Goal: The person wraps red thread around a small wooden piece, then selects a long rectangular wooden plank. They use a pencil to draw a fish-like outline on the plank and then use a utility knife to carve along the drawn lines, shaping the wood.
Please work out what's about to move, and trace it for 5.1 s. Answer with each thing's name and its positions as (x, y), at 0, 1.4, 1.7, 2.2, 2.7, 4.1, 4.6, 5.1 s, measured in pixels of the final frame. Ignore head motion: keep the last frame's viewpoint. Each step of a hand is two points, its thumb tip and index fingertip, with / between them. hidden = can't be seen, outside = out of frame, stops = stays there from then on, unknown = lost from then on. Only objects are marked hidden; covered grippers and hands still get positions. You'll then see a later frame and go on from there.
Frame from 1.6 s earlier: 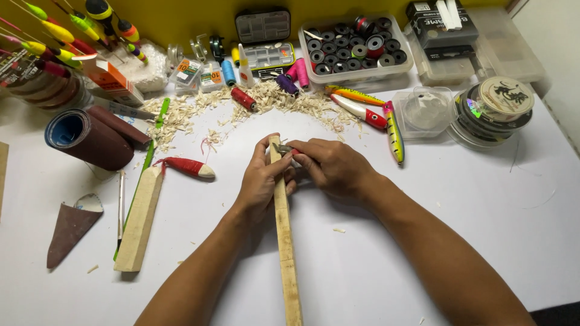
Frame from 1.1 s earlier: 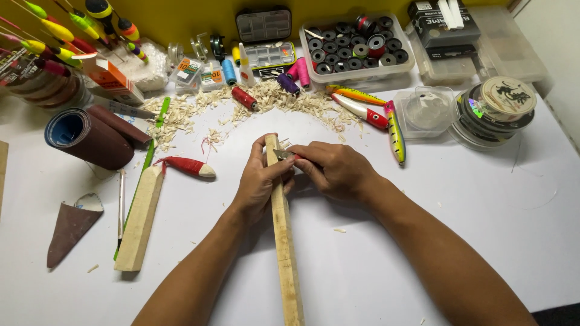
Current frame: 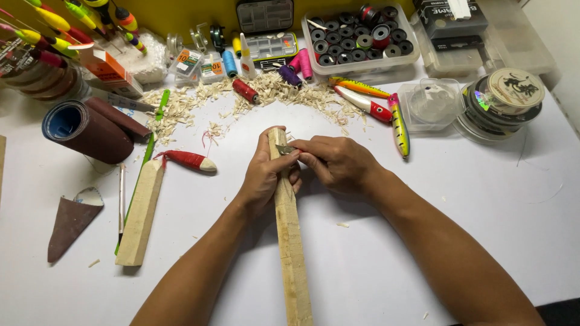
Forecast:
red-handled utility knife: (294, 151) (289, 149) (288, 149) (287, 147) (294, 149) (294, 138) (297, 154) (297, 150)
left hand: (298, 152)/(286, 129) (293, 144)/(285, 129) (293, 142)/(284, 129) (290, 140)/(284, 129) (291, 151)/(286, 133) (293, 142)/(288, 135) (298, 156)/(283, 133) (294, 153)/(284, 132)
right hand: (299, 152)/(289, 145) (294, 150)/(290, 144) (292, 150)/(293, 146) (290, 149)/(293, 143) (297, 153)/(289, 135) (295, 143)/(296, 131) (301, 157)/(293, 146) (300, 154)/(292, 138)

